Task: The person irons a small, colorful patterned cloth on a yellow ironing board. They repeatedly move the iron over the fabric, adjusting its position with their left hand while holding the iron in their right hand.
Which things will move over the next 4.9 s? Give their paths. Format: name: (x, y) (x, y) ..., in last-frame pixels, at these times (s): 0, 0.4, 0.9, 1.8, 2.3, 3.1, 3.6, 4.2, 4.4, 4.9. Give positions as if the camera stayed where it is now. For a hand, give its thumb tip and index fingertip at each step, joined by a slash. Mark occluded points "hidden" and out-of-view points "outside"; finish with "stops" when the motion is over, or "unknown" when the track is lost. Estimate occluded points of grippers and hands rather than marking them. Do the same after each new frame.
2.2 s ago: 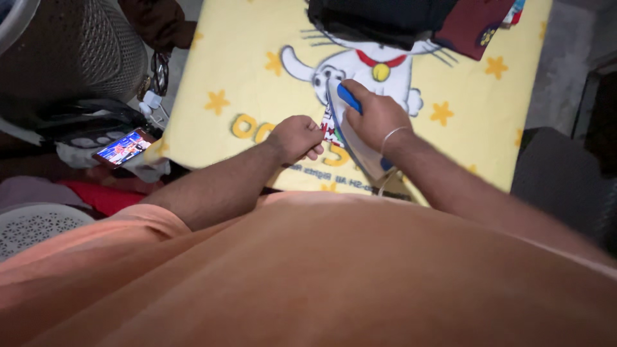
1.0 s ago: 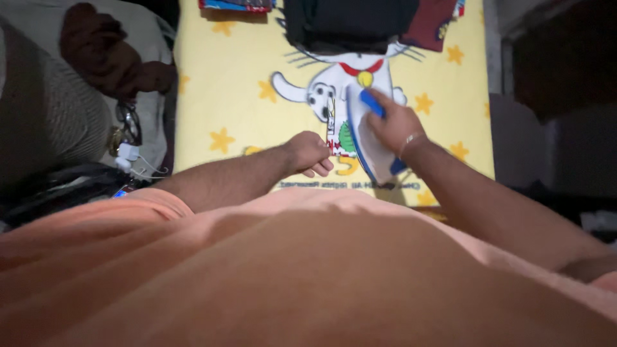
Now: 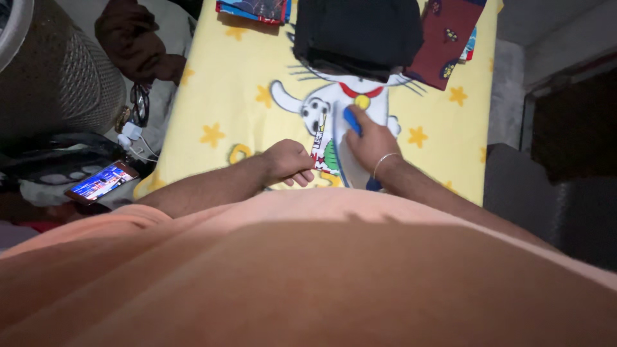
blue and white clothes iron: (358, 147) (354, 149) (356, 149) (356, 150) (351, 150) (348, 158) (356, 148) (359, 145) (353, 154) (378, 156)
small colorful patterned cloth: (330, 151) (327, 156) (329, 152) (330, 152) (326, 152) (331, 145) (329, 149) (332, 147) (332, 146) (342, 145)
right hand: (347, 133)/(348, 105) (345, 138)/(345, 110) (349, 141)/(348, 113) (348, 142)/(349, 114) (345, 141)/(341, 115) (344, 156)/(337, 130) (350, 138)/(347, 112) (352, 133)/(353, 105) (354, 151)/(352, 127) (375, 149)/(376, 123)

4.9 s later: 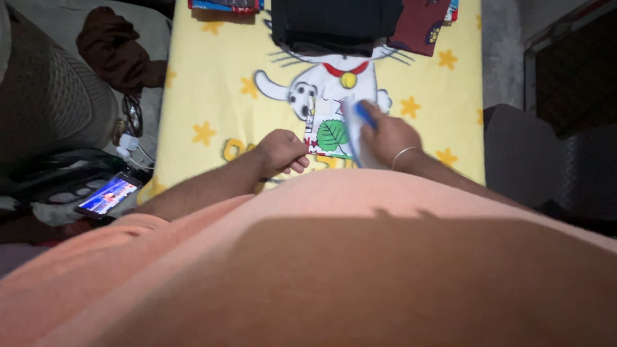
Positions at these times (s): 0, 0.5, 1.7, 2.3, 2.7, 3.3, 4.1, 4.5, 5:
blue and white clothes iron: (369, 136) (380, 134) (411, 143) (360, 134) (364, 133) (383, 129) (375, 130) (366, 136) (365, 135)
small colorful patterned cloth: (333, 130) (335, 123) (358, 131) (352, 124) (350, 125) (353, 132) (348, 127) stops
left hand: (306, 148)/(304, 158) (317, 143)/(308, 150) (329, 146)/(331, 141) (315, 146)/(332, 123) (317, 151)/(331, 133) (321, 143)/(336, 120) (322, 150)/(326, 119) stops
right hand: (365, 130)/(364, 103) (374, 121)/(377, 96) (405, 131)/(412, 97) (361, 133)/(356, 106) (366, 135)/(364, 108) (376, 118)/(380, 92) (372, 125)/(377, 99) (366, 138)/(367, 109) (368, 137)/(367, 111)

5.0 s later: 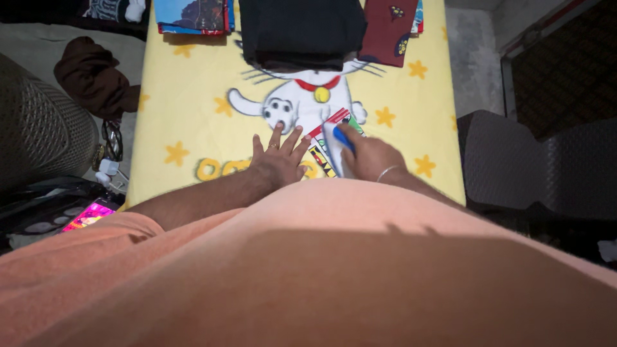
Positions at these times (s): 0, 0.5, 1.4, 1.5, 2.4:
blue and white clothes iron: (343, 151) (357, 144) (339, 148) (343, 148) (341, 153)
right hand: (346, 153)/(344, 127) (354, 142)/(353, 116) (339, 148)/(334, 121) (342, 149)/(337, 122) (337, 154)/(337, 125)

